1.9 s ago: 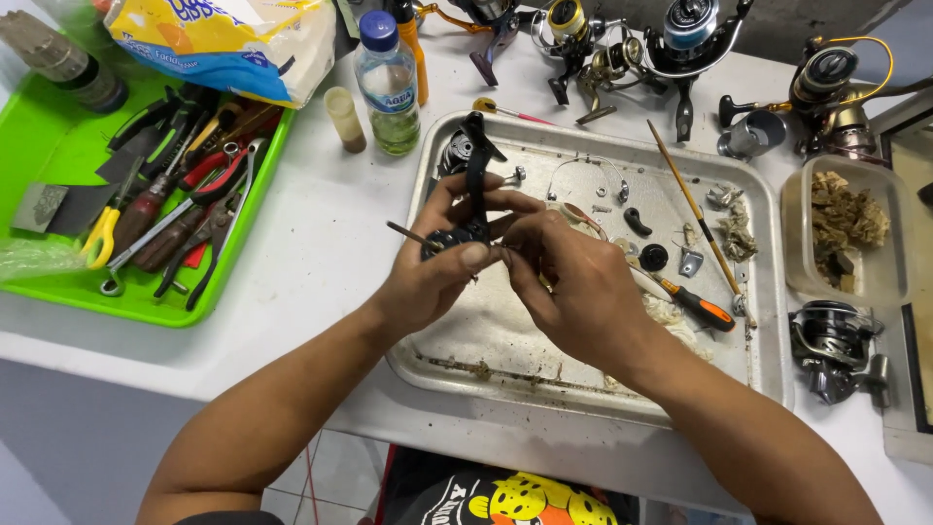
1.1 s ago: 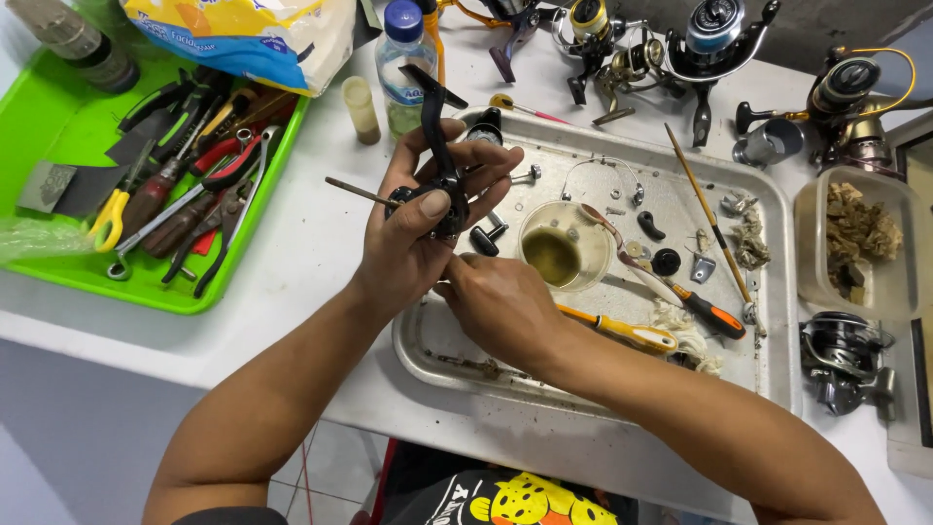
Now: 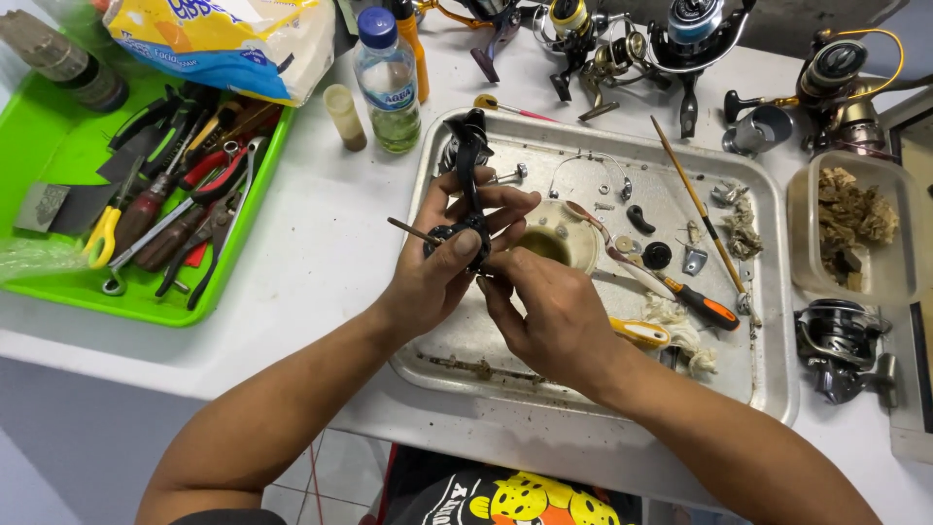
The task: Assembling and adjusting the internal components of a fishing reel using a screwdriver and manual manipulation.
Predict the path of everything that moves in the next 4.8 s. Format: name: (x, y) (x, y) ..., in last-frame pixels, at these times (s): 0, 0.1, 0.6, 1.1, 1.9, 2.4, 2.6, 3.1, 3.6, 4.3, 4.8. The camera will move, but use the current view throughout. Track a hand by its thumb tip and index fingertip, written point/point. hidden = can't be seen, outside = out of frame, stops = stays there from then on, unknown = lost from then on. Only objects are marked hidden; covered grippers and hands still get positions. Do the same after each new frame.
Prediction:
black fishing reel body: (465, 238) (457, 231) (416, 205) (415, 206) (469, 229) (466, 229) (444, 214) (410, 196) (424, 217) (507, 291) (511, 305)
black reel side cover: hidden hidden (421, 215) (420, 215) hidden hidden hidden (412, 204) (428, 223) (511, 297) (515, 310)
left hand: (472, 236)/(489, 177) (458, 221)/(479, 172) (399, 182)/(422, 136) (399, 187)/(422, 136) (436, 233)/(476, 172) (431, 215)/(477, 173) (394, 187)/(448, 156) (346, 170)/(412, 131) (398, 195)/(445, 147) (521, 326)/(550, 224) (523, 341)/(558, 241)
right hand: (483, 280)/(484, 267) (489, 277)/(487, 265) (438, 282)/(448, 291) (449, 295)/(459, 292) (479, 258)/(481, 257) (473, 253)/(475, 243) (469, 268)/(475, 261) (436, 278)/(440, 287) (451, 317)/(479, 317) (506, 325)/(527, 270) (508, 342)/(533, 289)

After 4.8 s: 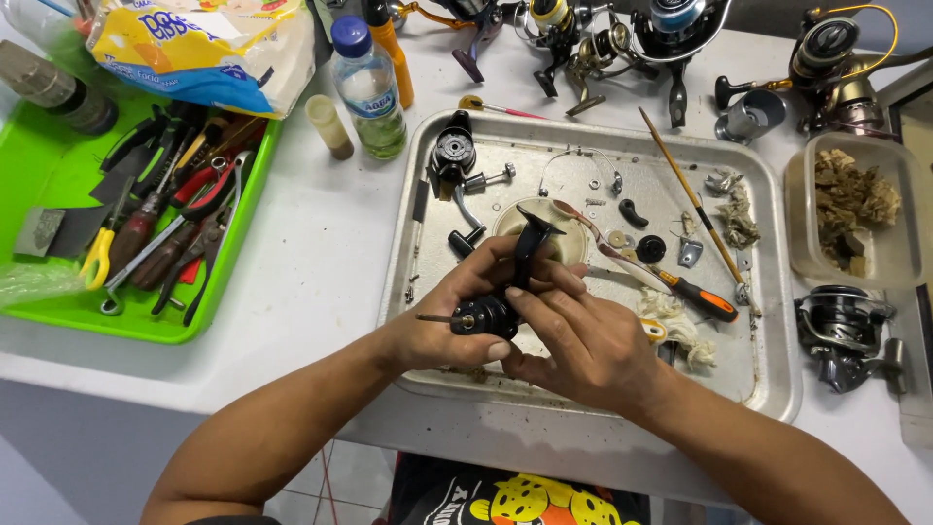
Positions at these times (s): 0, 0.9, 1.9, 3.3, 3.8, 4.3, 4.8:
black fishing reel body: (493, 312) (494, 304) (479, 283) (466, 279) (461, 279) (457, 295) (451, 280)
black reel side cover: (497, 316) (494, 309) (565, 290) (567, 277) (564, 293) (529, 339) (513, 347)
left hand: (504, 348)/(535, 246) (517, 337)/(536, 237) (467, 270)/(518, 211) (437, 229)/(524, 211) (405, 209)/(523, 217) (352, 249)/(529, 238) (341, 247)/(512, 214)
right hand: (495, 348)/(515, 295) (506, 332)/(516, 284) (560, 323)/(557, 249) (596, 301)/(557, 243) (589, 312)/(554, 251) (543, 361)/(515, 302) (528, 371)/(516, 319)

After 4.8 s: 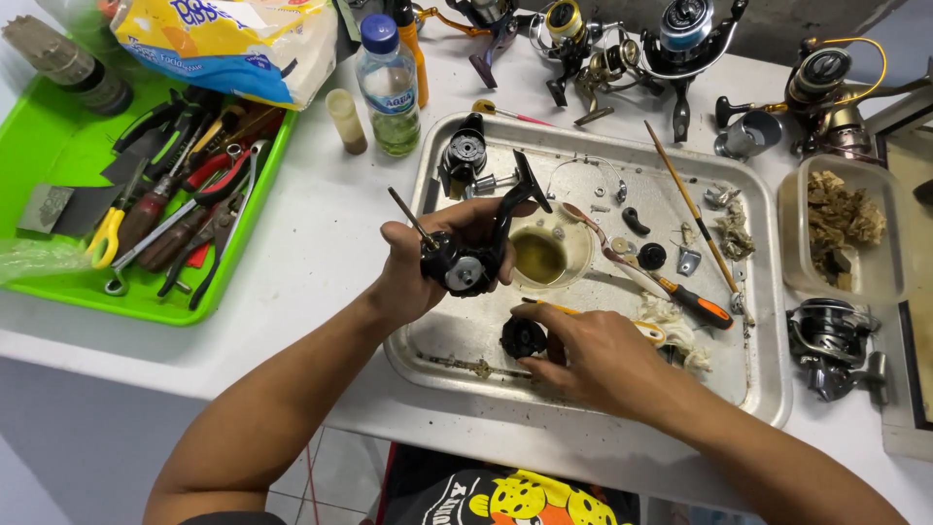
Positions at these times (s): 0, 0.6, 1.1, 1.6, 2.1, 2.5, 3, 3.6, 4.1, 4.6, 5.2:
black fishing reel body: (468, 268) (475, 264) (509, 306) (566, 259) (560, 279) (564, 286) (552, 287) (569, 322) (569, 320) (549, 312) (543, 330)
black reel side cover: (523, 337) (502, 322) (512, 321) (523, 320) (523, 320) (523, 320) (523, 320) hidden hidden hidden hidden
left hand: (367, 228)/(527, 209) (387, 245)/(511, 222) (446, 241)/(557, 282) (582, 291)/(584, 232) (541, 270)/(575, 235) (543, 249)/(574, 246) (547, 248)/(576, 247) (568, 285)/(593, 289) (574, 280)/(598, 291) (570, 273)/(591, 293) (572, 292)/(574, 297)
right hand: (531, 366)/(521, 315) (511, 350)/(507, 299) (614, 294)/(606, 267) (651, 272)/(632, 268) (658, 270)/(629, 280) (656, 263)/(626, 290) (643, 282)/(623, 285) (621, 309)/(634, 233) (628, 300)/(632, 234) (619, 296)/(637, 240) (590, 309)/(583, 315)

